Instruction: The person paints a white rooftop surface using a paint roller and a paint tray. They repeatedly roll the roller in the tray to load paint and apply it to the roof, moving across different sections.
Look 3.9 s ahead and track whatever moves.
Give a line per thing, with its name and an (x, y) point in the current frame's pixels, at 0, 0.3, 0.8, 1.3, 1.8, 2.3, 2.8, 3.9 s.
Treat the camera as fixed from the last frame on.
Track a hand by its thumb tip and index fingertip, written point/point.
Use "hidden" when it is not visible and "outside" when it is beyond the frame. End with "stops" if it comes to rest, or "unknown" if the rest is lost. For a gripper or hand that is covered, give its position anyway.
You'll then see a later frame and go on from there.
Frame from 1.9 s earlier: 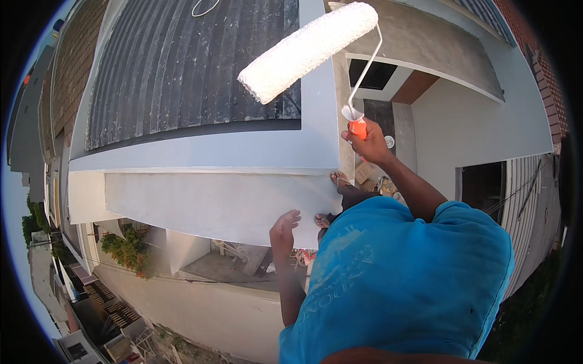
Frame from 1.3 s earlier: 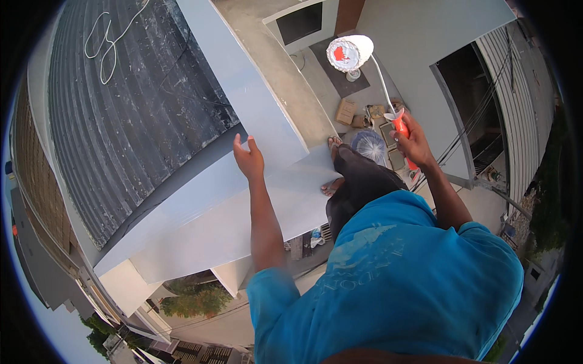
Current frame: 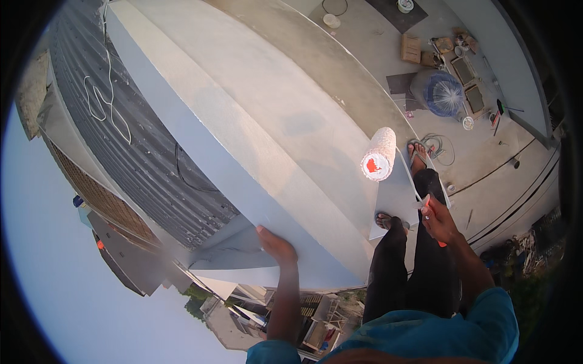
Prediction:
paint roller with orange handle: (380, 153) (383, 155) (383, 178) (396, 220) (359, 246) (363, 257) (326, 224) (339, 236)
left hand: (259, 230)/(264, 221) (258, 233)/(262, 224) (253, 226)/(256, 218) (254, 226)/(252, 214) (246, 225)/(242, 215) (249, 227)/(244, 220) (245, 229)/(247, 220) (252, 227)/(248, 219)
right hand: (423, 209)/(418, 210) (425, 211)/(421, 209) (429, 233)/(425, 226) (426, 263)/(421, 259) (416, 270)/(418, 270) (419, 274)/(422, 271) (394, 253)/(399, 250) (403, 270)/(407, 261)

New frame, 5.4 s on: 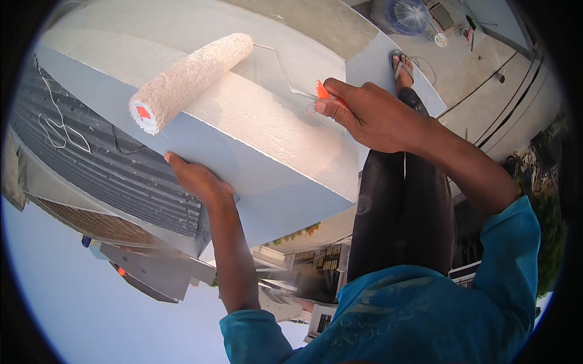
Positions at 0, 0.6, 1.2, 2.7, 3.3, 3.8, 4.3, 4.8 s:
paint roller with orange handle: (192, 79) (218, 85) (113, 44) (66, 36) (85, 35) (142, 46) (229, 76) (306, 118)
left hand: (167, 156)/(182, 148) (173, 155)/(188, 144) (186, 163)/(201, 155) (209, 179)/(221, 173) (190, 168)/(207, 162) (179, 161)/(191, 154) (167, 151)/(178, 137) (162, 148)/(173, 134)
right hand: (320, 107)/(332, 106) (346, 117)/(355, 113) (187, 28)/(221, 35) (99, 22)/(119, 24) (132, 20)/(152, 27) (232, 48)/(249, 57) (335, 109)/(333, 109) (394, 163)/(391, 155)

